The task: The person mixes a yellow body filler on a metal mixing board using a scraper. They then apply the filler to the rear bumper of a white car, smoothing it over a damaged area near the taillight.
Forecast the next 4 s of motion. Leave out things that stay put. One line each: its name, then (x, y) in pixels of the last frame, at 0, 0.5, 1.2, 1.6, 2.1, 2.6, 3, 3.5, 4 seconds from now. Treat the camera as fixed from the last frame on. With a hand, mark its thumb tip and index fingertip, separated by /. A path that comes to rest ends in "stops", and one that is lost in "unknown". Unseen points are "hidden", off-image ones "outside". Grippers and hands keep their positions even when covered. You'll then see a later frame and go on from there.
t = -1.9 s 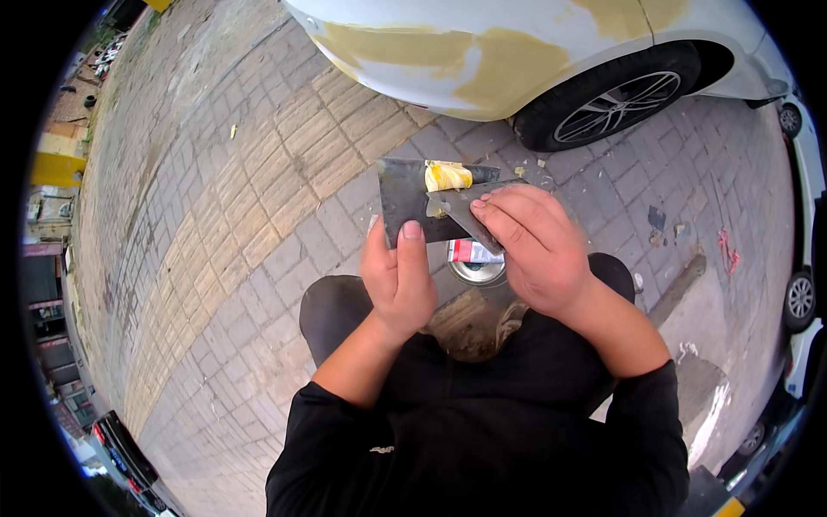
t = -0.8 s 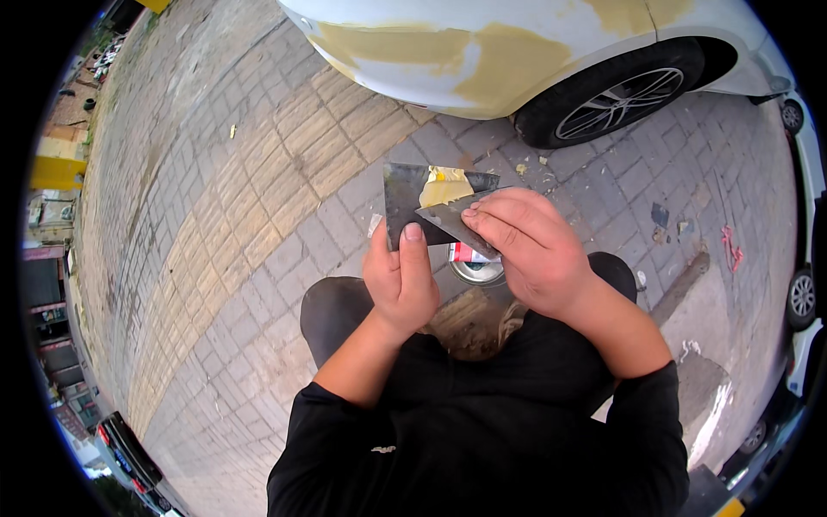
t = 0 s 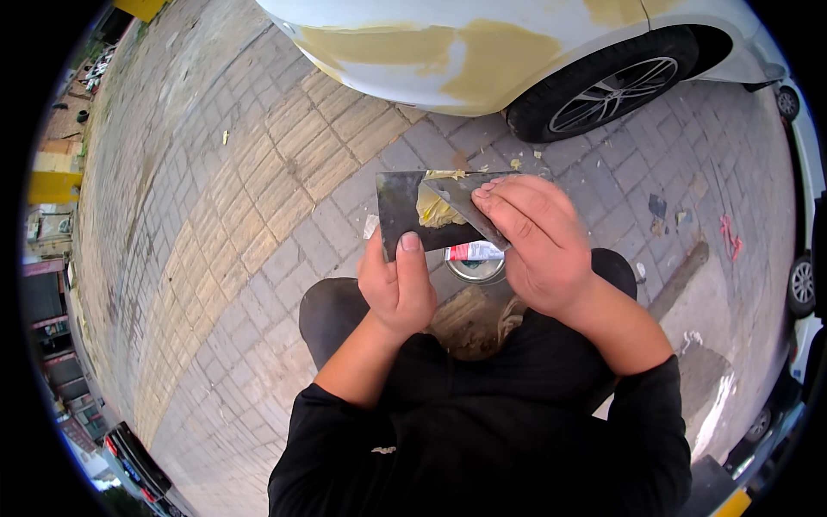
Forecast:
metal mixing board: (420, 211) (432, 237) (431, 273) (427, 225) (466, 235) (476, 213) (464, 210) (475, 269) (463, 286)
dark metal scraper: (476, 204) (480, 304) (515, 246) (528, 208) (518, 203) (507, 202) (589, 140) (552, 299) (530, 305)
lump of yellow body filler: (438, 203) (445, 250) (429, 270) (451, 211) (486, 204) (494, 204) (595, 108) (523, 279) (477, 289)
left hand: (407, 235)/(412, 213) (380, 247)/(417, 209) (354, 249)/(396, 198) (400, 269)/(402, 224) (473, 264)/(459, 220) (493, 266)/(474, 225) (416, 208)/(442, 191) (435, 247)/(457, 210) (422, 269)/(446, 223)
right hand: (499, 240)/(477, 202) (495, 330)/(478, 329) (527, 257)/(514, 244) (549, 203)/(531, 179) (535, 188)/(519, 176) (517, 194)/(500, 183) (610, 153)/(604, 116) (508, 284)/(499, 233) (483, 292)/(466, 237)

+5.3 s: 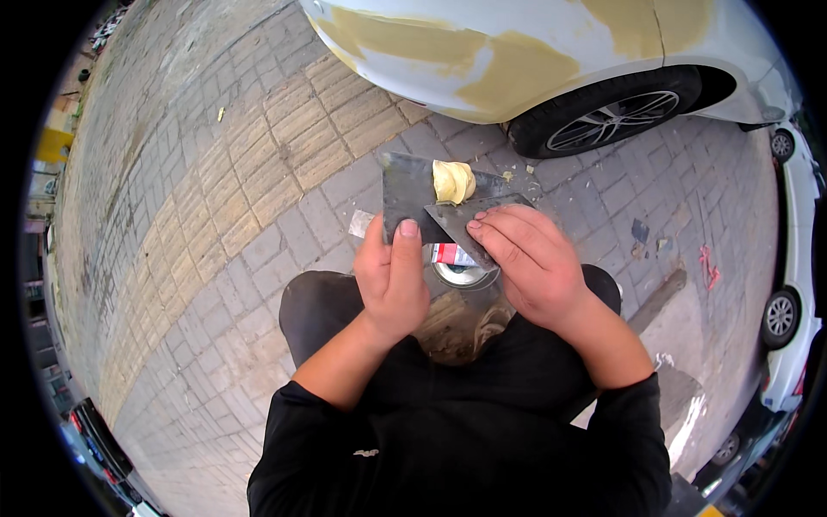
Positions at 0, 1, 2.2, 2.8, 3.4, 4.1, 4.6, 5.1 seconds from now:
metal mixing board: (426, 196) (420, 191) (426, 193) (424, 193) (430, 202) (432, 210) (437, 210) (420, 196)
dark metal scraper: (476, 225) (463, 219) (472, 202) (463, 216) (482, 201) (482, 201) (481, 205) (477, 251)
lump of yellow body filler: (452, 181) (443, 177) (443, 183) (447, 180) (447, 200) (448, 208) (450, 211) (445, 203)
left hand: (407, 228)/(419, 201) (402, 219)/(411, 197) (404, 217)/(416, 206) (409, 225)/(416, 202) (408, 229)/(416, 202) (411, 234)/(417, 210) (412, 233)/(417, 207) (383, 217)/(404, 188)
right hand: (500, 257)/(483, 229) (491, 251)/(472, 218) (493, 235)/(479, 202) (494, 242)/(479, 206) (504, 233)/(497, 198) (500, 240)/(488, 202) (496, 243)/(491, 205) (500, 276)/(482, 257)

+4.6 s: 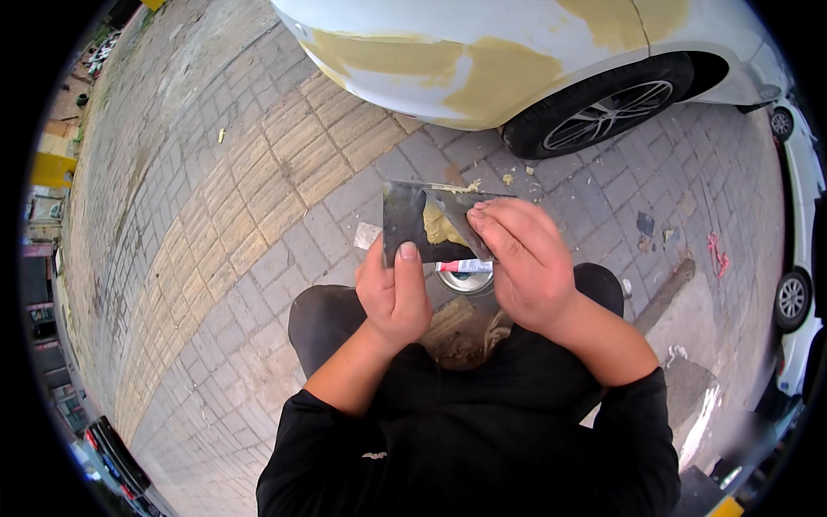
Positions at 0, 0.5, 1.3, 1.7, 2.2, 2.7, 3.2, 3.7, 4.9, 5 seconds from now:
metal mixing board: (429, 222) (411, 210) (458, 259) (478, 265) (472, 264) (452, 209) (480, 225) (415, 186) (458, 214) (459, 220)
dark metal scraper: (470, 216) (467, 262) (534, 186) (519, 191) (526, 189) (535, 214) (504, 172) (513, 188) (582, 150) (581, 149)
lump of yellow body filler: (442, 222) (436, 215) (461, 256) (484, 272) (474, 260) (452, 201) (483, 221) (423, 180) (579, 130) (577, 127)
left hand: (406, 247)/(410, 221) (377, 233)/(396, 204) (396, 224)/(438, 202) (434, 233)/(453, 218) (433, 228)/(461, 206) (408, 204)/(434, 187) (435, 214)/(454, 213) (372, 196)/(390, 180) (407, 210)/(428, 188) (407, 211)/(428, 187)
right hand: (489, 252)/(479, 215) (493, 285)/(472, 268) (550, 200)/(546, 159) (535, 198)/(519, 163) (543, 188)/(521, 157) (547, 206)/(530, 182) (515, 192)/(499, 174) (530, 188)/(515, 165) (597, 166)/(594, 130) (585, 182)/(589, 138)

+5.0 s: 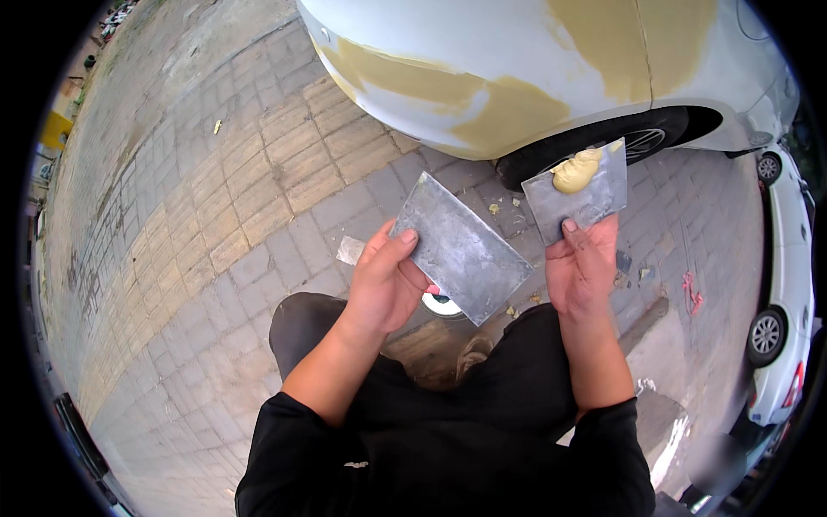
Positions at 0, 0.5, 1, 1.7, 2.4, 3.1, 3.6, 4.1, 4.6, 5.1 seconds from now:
metal mixing board: (457, 247) (483, 299) (487, 271) (481, 266) (498, 286) (512, 318) (523, 325) (471, 277) (418, 233) (416, 232)
dark metal scraper: (578, 191) (556, 341) (541, 218) (535, 219) (527, 235) (501, 236) (515, 248) (529, 233) (498, 261) (453, 268)
lump of yellow body filler: (576, 171) (507, 302) (492, 250) (475, 243) (501, 268) (521, 300) (531, 314) (475, 259) (425, 218) (432, 223)
left hand: (409, 233)/(431, 212) (447, 285)/(462, 245) (438, 254)/(464, 237) (426, 254)/(450, 242) (450, 269)/(472, 256) (471, 284)/(493, 272) (489, 302)/(511, 285) (415, 259)/(441, 236) (379, 255)/(398, 234) (387, 261)/(403, 238)
right hand: (578, 223)/(586, 182) (496, 294)/(466, 265) (509, 255)/(509, 223) (496, 263)/(487, 229) (496, 260)/(487, 232) (502, 241)/(483, 234) (501, 249)/(490, 259) (538, 220)/(511, 232) (509, 274)/(514, 252) (472, 295)/(460, 267)

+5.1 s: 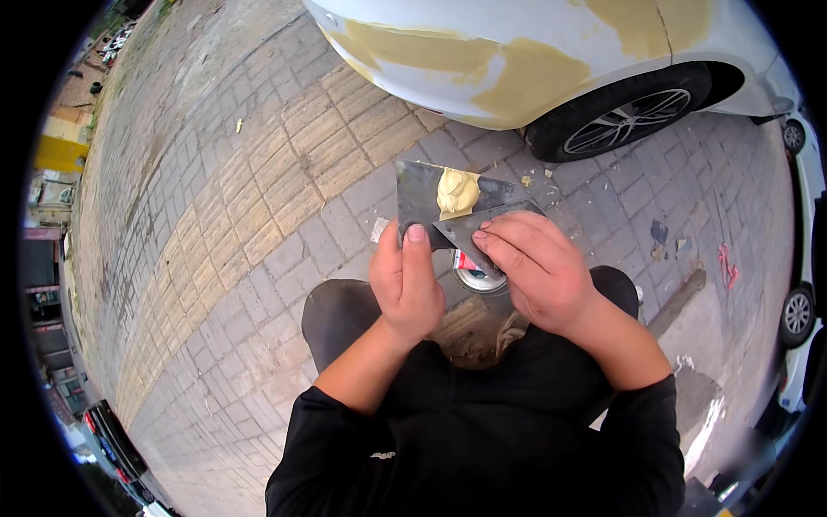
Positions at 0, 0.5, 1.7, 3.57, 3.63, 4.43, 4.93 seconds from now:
metal mixing board: (442, 203) (440, 202) (442, 215) (452, 221) (452, 221) (481, 292) (449, 199)
dark metal scraper: (482, 237) (475, 232) (481, 227) (492, 217) (484, 219) (521, 308) (566, 217)
lump of yellow body filler: (457, 193) (456, 189) (455, 206) (462, 223) (459, 223) (480, 282) (451, 196)
left hand: (414, 234)/(429, 210) (414, 231)/(428, 210) (418, 243)/(430, 219) (424, 245)/(430, 218) (425, 244)/(431, 217) (428, 244)/(479, 223) (385, 230)/(403, 192)
right hand: (503, 264)/(489, 235) (502, 256)/(485, 229) (508, 252)/(491, 223) (511, 251)/(500, 220) (508, 253)/(497, 223) (522, 329)/(519, 333) (585, 223)/(578, 189)

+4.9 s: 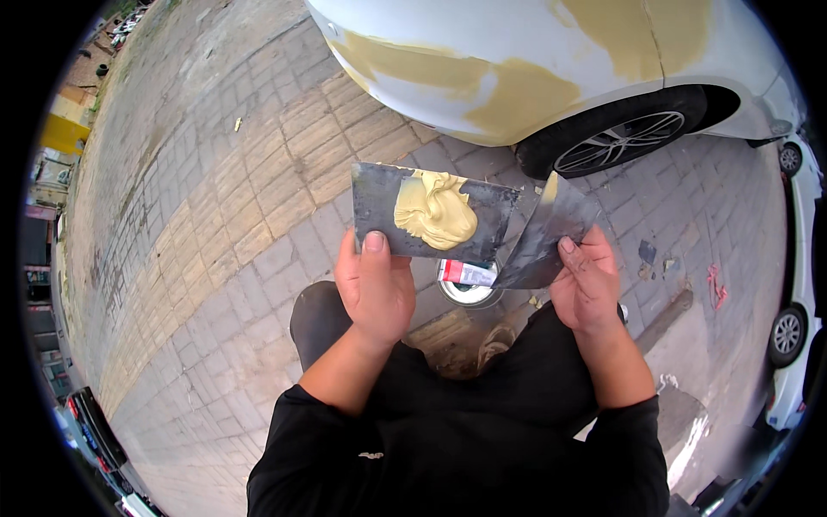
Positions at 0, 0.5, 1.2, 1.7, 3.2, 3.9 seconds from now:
metal mixing board: (433, 213) (477, 251) (479, 243) (500, 273) (481, 267) (458, 213)
dark metal scraper: (548, 235) (521, 241) (587, 183) (564, 330) (545, 225) (560, 209)
lump of yellow body filler: (435, 211) (499, 234) (592, 154) (542, 290) (492, 256) (466, 199)
left hand: (370, 240)/(389, 205) (472, 280)/(472, 243) (431, 224)/(451, 206) (465, 244)/(487, 221) (444, 233)/(464, 221) (405, 220)/(423, 202)
right hand: (567, 241)/(561, 208) (526, 238)/(515, 217) (602, 200)/(599, 164) (508, 299)/(513, 248) (539, 236)/(532, 212) (559, 227)/(563, 200)

